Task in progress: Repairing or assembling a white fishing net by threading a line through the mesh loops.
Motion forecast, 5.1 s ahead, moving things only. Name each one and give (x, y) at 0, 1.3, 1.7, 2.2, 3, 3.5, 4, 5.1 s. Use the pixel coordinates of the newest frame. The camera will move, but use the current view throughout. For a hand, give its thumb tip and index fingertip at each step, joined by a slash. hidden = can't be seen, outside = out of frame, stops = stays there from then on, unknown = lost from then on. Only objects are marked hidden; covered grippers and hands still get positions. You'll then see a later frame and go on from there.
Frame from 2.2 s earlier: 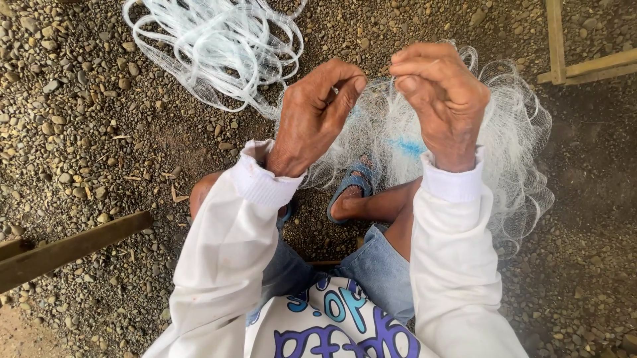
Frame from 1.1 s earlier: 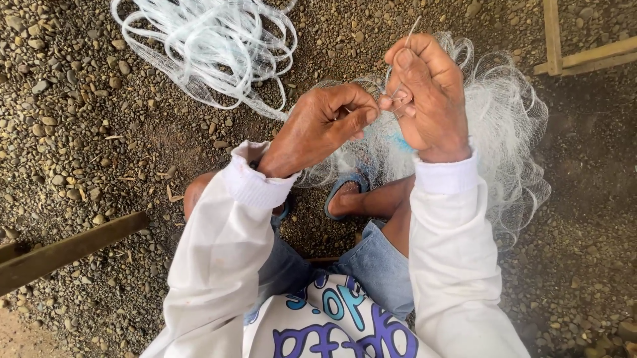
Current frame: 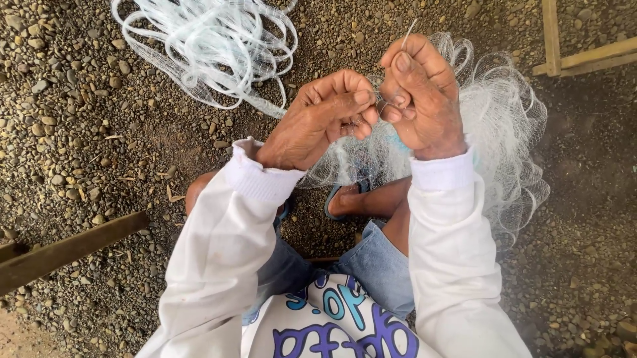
white fishing net: (398, 147) (384, 141) (386, 146) (378, 141) (397, 150) (404, 167) (427, 157) (487, 165)
thin nylon line: (403, 47) (358, 79) (357, 78) (360, 62) (363, 91) (373, 82) (407, 79) (425, 122)
left hand: (369, 96)/(367, 101) (341, 71)/(345, 78) (342, 68)/(346, 75) (350, 76)/(352, 57) (353, 77)/(358, 83) (346, 71)/(351, 83) (373, 53)/(392, 47) (438, 107)/(437, 111)
right hand: (399, 60)/(387, 63) (377, 77)/(370, 79) (385, 76)/(368, 78) (377, 64)/(368, 64) (356, 114)/(343, 97) (394, 115)/(391, 102) (462, 125)/(465, 122) (400, 147)/(394, 137)

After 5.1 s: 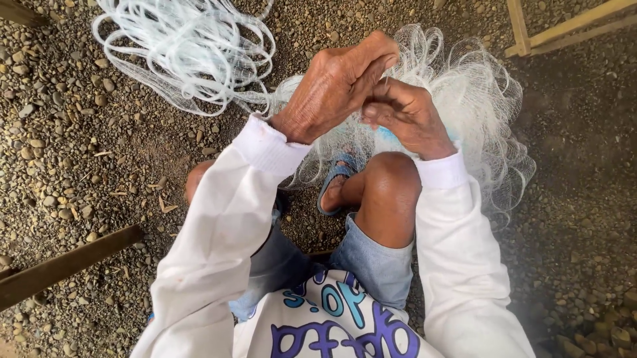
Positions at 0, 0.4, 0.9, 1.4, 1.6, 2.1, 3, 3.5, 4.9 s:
white fishing net: (448, 114) (388, 127) (387, 119) (379, 118) (386, 115) (387, 121) (393, 117) (380, 117) (359, 115)
thin nylon line: (386, 82) (423, 27) (444, 32) (418, 25) (459, 19) (496, 74) (532, 50) hidden (492, 19)
left hand: (391, 60)/(392, 64) (323, 20)/(340, 35) (327, 13)/(326, 33) (349, 154)/(349, 157) (363, 184)/(366, 186) (294, 122)/(306, 128) unknown
right hand: (368, 112)/(363, 105) (411, 75)/(399, 82) (430, 49)/(421, 54) (408, 62)/(403, 74) (443, 53)/(432, 59) (477, 117)/(468, 136) (511, 81)/(501, 88) (444, 66)/(438, 72) (464, 46)/(463, 57)

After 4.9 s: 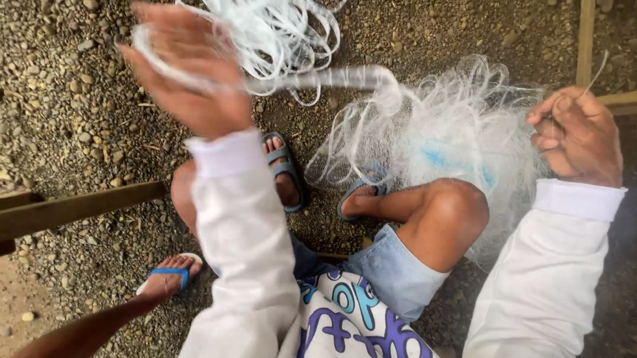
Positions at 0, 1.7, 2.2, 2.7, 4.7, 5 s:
white fishing net: (433, 139) (434, 132) (439, 131) (449, 126) (425, 132) (438, 128)
thin nylon line: (592, 80) (557, 66) (565, 92) (578, 132) (552, 109) (608, 99)
left hand: (177, 66)/(208, 18) (278, 180)/(284, 180) (347, 199)/(350, 201) (297, 96)/(306, 94) (298, 77)/(333, 66) (329, 43)/(362, 46)
right hand: (553, 98)/(547, 108) outside unknown

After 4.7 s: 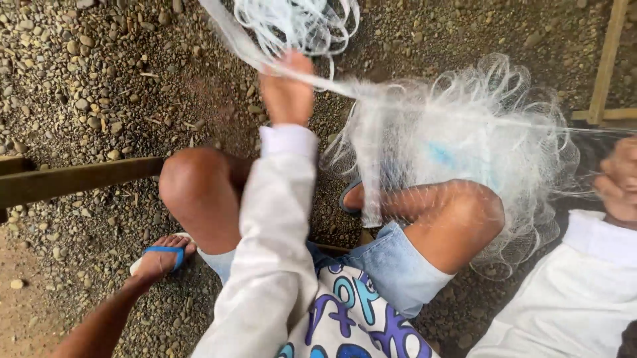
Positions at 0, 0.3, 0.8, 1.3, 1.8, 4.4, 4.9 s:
white fishing net: (448, 139) (466, 139) (461, 141) (450, 142) (450, 145) (444, 142) (447, 138)
thin nylon line: (587, 130) outside outside (597, 91) (581, 94) (591, 157) (573, 152)
left hand: (319, 65)/(357, 56) (360, 34)/(393, 40) (353, 84)/(362, 79) (284, 118)/(286, 118) (364, 125)/(374, 121) (205, 73)/(221, 69) (362, 31)/(376, 42)
right hand: (626, 187)/(633, 152) (622, 149)/(602, 152) (632, 109)/(617, 115) outside (562, 106)/(549, 103) (534, 171)/(530, 165) (528, 177)/(521, 165)

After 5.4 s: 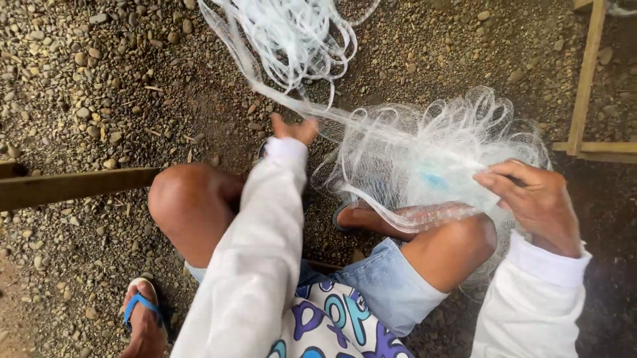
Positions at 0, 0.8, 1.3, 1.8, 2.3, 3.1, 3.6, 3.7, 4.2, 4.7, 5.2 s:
white fishing net: (433, 159) (438, 156) (436, 156) (437, 164) (450, 179) (457, 166) (482, 172) (490, 174) (495, 162) (499, 155) (504, 163)
thin nylon line: hidden hidden (528, 98) hidden hidden (603, 101) (594, 81) (591, 87) (558, 100) (592, 72) (576, 57)
left hand: (300, 109)/(279, 116) (411, 145)/(416, 144) (244, 153)/(251, 149) (333, 184)/(323, 180) (401, 137)/(405, 140) (232, 86)/(235, 82) (475, 135)/(478, 131) (473, 132)/(468, 137) (480, 75)/(478, 87) (478, 81)/(464, 97) (469, 97)/(457, 109)
right hand: (484, 183)/(481, 176) (436, 150)/(438, 149) (476, 113)/(483, 113) (438, 132)/(444, 128) (448, 134)/(434, 134) (567, 94)/(521, 100) (546, 94)/(498, 102) (548, 94)/(500, 102) (551, 79)/(483, 80) (566, 76)/(555, 73) (560, 76)/(536, 75)

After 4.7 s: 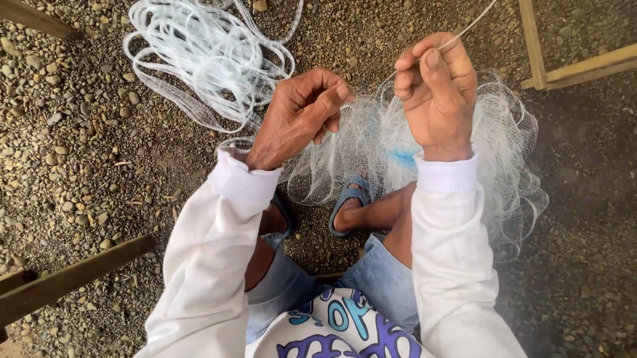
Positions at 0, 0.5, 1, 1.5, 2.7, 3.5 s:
white fishing net: (398, 144) (403, 151) (396, 147) (392, 146) (388, 144) (420, 141)
thin nylon line: (448, 43) (422, 37) (396, 43) (393, 35) (382, 39) (337, 63)
left hand: (346, 86)/(347, 102) (346, 102)/(343, 115) (333, 86)/(337, 93) (333, 87)/(338, 95) (337, 113)/(338, 118) (329, 102)/(334, 109)
right hand: (426, 54)/(419, 53) (413, 59)/(401, 62) (390, 67)/(385, 54) (385, 62)/(382, 55) (386, 61)/(381, 54) (339, 79)/(336, 85)

